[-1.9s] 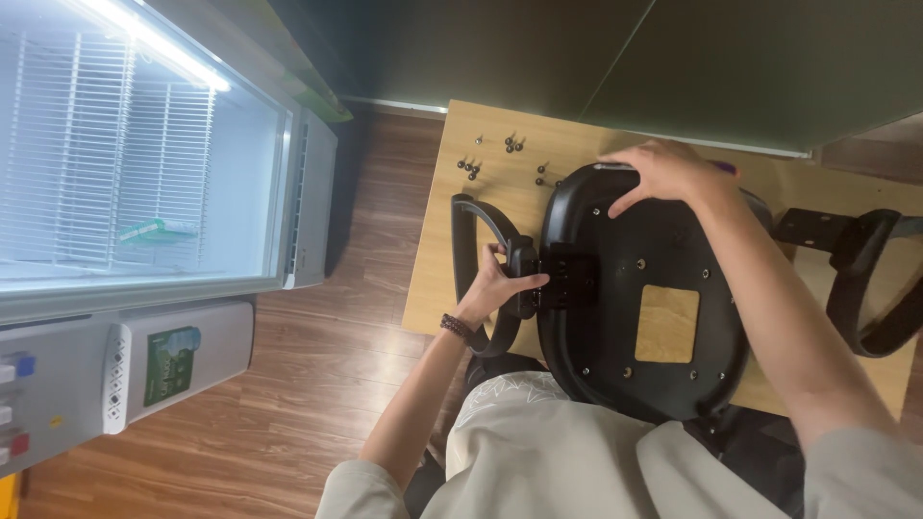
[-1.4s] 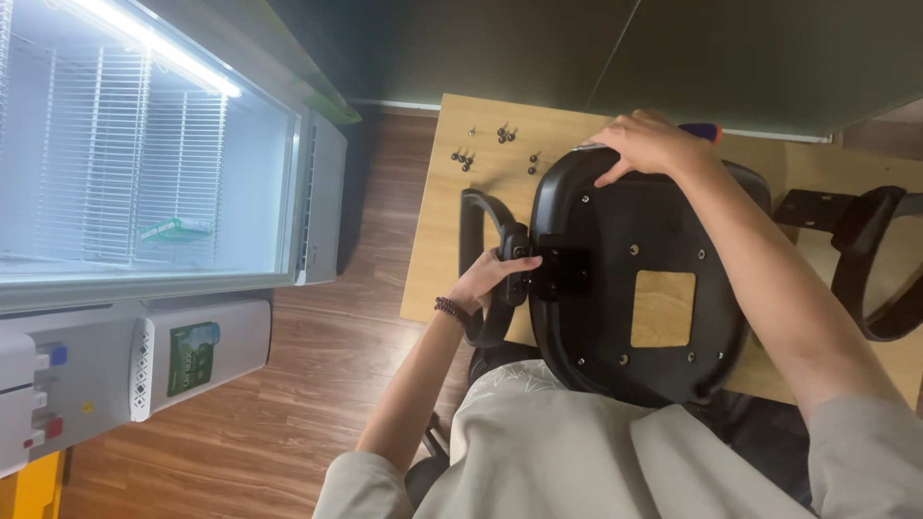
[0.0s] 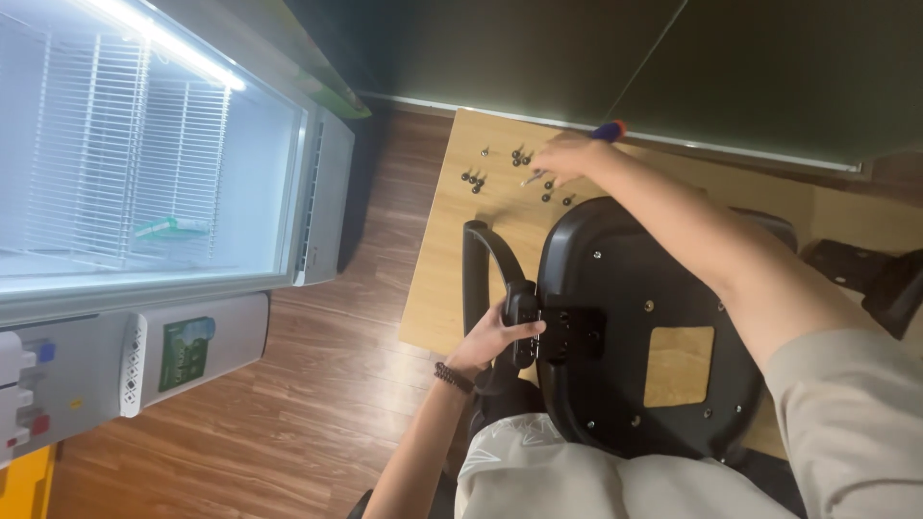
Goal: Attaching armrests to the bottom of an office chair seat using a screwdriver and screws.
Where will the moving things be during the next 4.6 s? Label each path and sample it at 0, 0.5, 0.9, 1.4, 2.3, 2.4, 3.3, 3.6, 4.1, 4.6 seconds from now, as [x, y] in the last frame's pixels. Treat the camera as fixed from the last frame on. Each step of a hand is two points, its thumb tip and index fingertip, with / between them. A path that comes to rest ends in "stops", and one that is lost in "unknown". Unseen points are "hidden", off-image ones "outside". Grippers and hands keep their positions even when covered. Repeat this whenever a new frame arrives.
black loop armrest with bracket: [499, 303] [493, 303] [493, 305] [504, 312] [509, 333] stops
blue and red screwdriver: [577, 153] [559, 161] [561, 145] [630, 306] [635, 332] [635, 335] [633, 334] [632, 331] [627, 327] [627, 325]
small black screw: [548, 185] [538, 183] [521, 153] [579, 302] [579, 329] [579, 333] hidden hidden hidden hidden
right hand: [555, 189]/[542, 174] [549, 190]/[539, 188] [527, 155]/[532, 154] [581, 294]/[579, 282] [577, 322]/[581, 314] [576, 325]/[581, 318] [577, 323]/[581, 319] [577, 329]/[578, 321] [571, 326]/[577, 314] [575, 330]/[570, 317]

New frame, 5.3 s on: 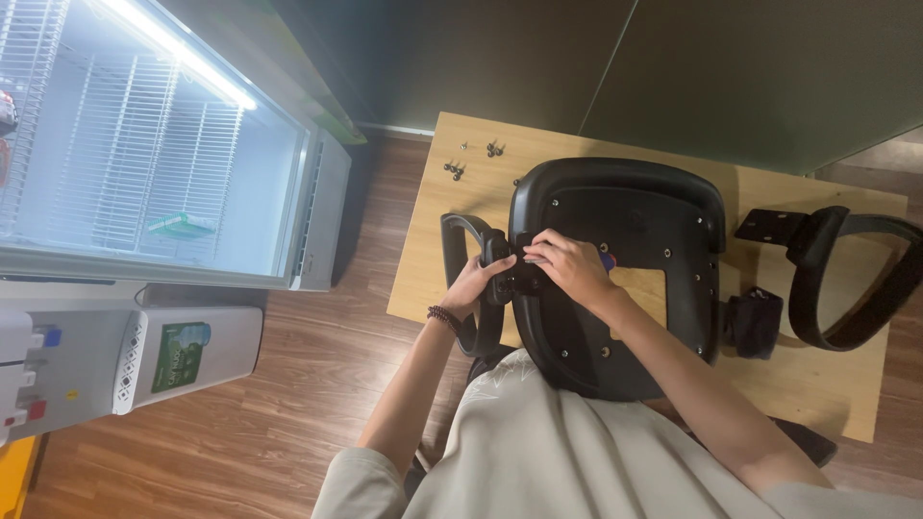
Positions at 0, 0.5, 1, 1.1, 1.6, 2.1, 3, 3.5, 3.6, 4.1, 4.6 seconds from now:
blue and red screwdriver: [580, 258] [578, 260] [579, 260] [581, 260] [585, 258] [586, 261] [582, 251] [595, 215] [592, 181] [531, 149] [520, 166]
small black screw: [516, 182] [516, 182] [516, 182] [516, 182] [516, 182] [516, 182] [516, 182] [516, 182] [516, 182] [516, 182] [534, 201]
right hand: [527, 263]/[530, 254] [527, 262]/[528, 253] [525, 261]/[529, 242] [531, 258]/[533, 244] [535, 257]/[533, 245] [535, 264]/[532, 242] [530, 255]/[547, 246] [542, 209]/[553, 203] [539, 172]/[546, 167] [518, 184]/[510, 177] [515, 188]/[512, 190]

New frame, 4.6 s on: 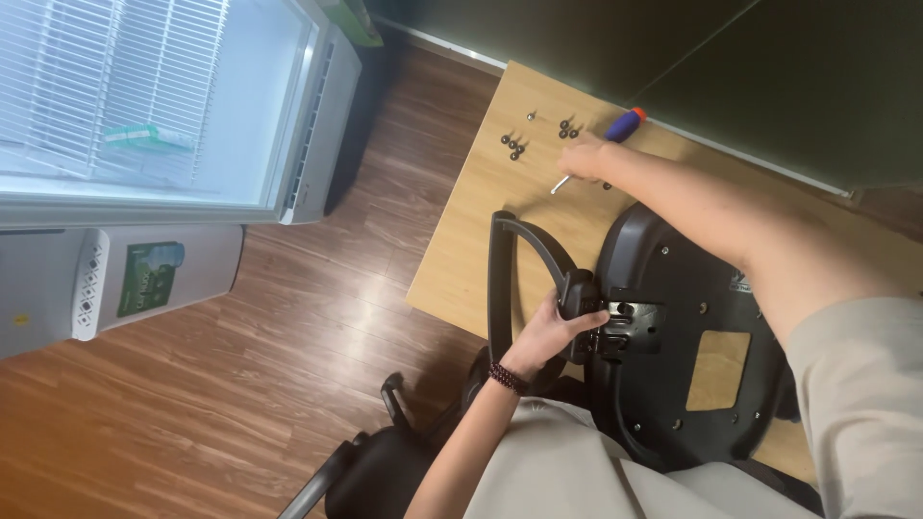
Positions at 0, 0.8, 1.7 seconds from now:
blue and red screwdriver: [600, 148] [727, 361] [716, 373]
small black screw: [614, 211] [682, 315] [664, 333]
left hand: [605, 316]/[589, 286] [598, 303]/[590, 293] [604, 313]/[590, 305]
right hand: [587, 174]/[583, 175] [681, 328]/[682, 313] [664, 343]/[671, 331]

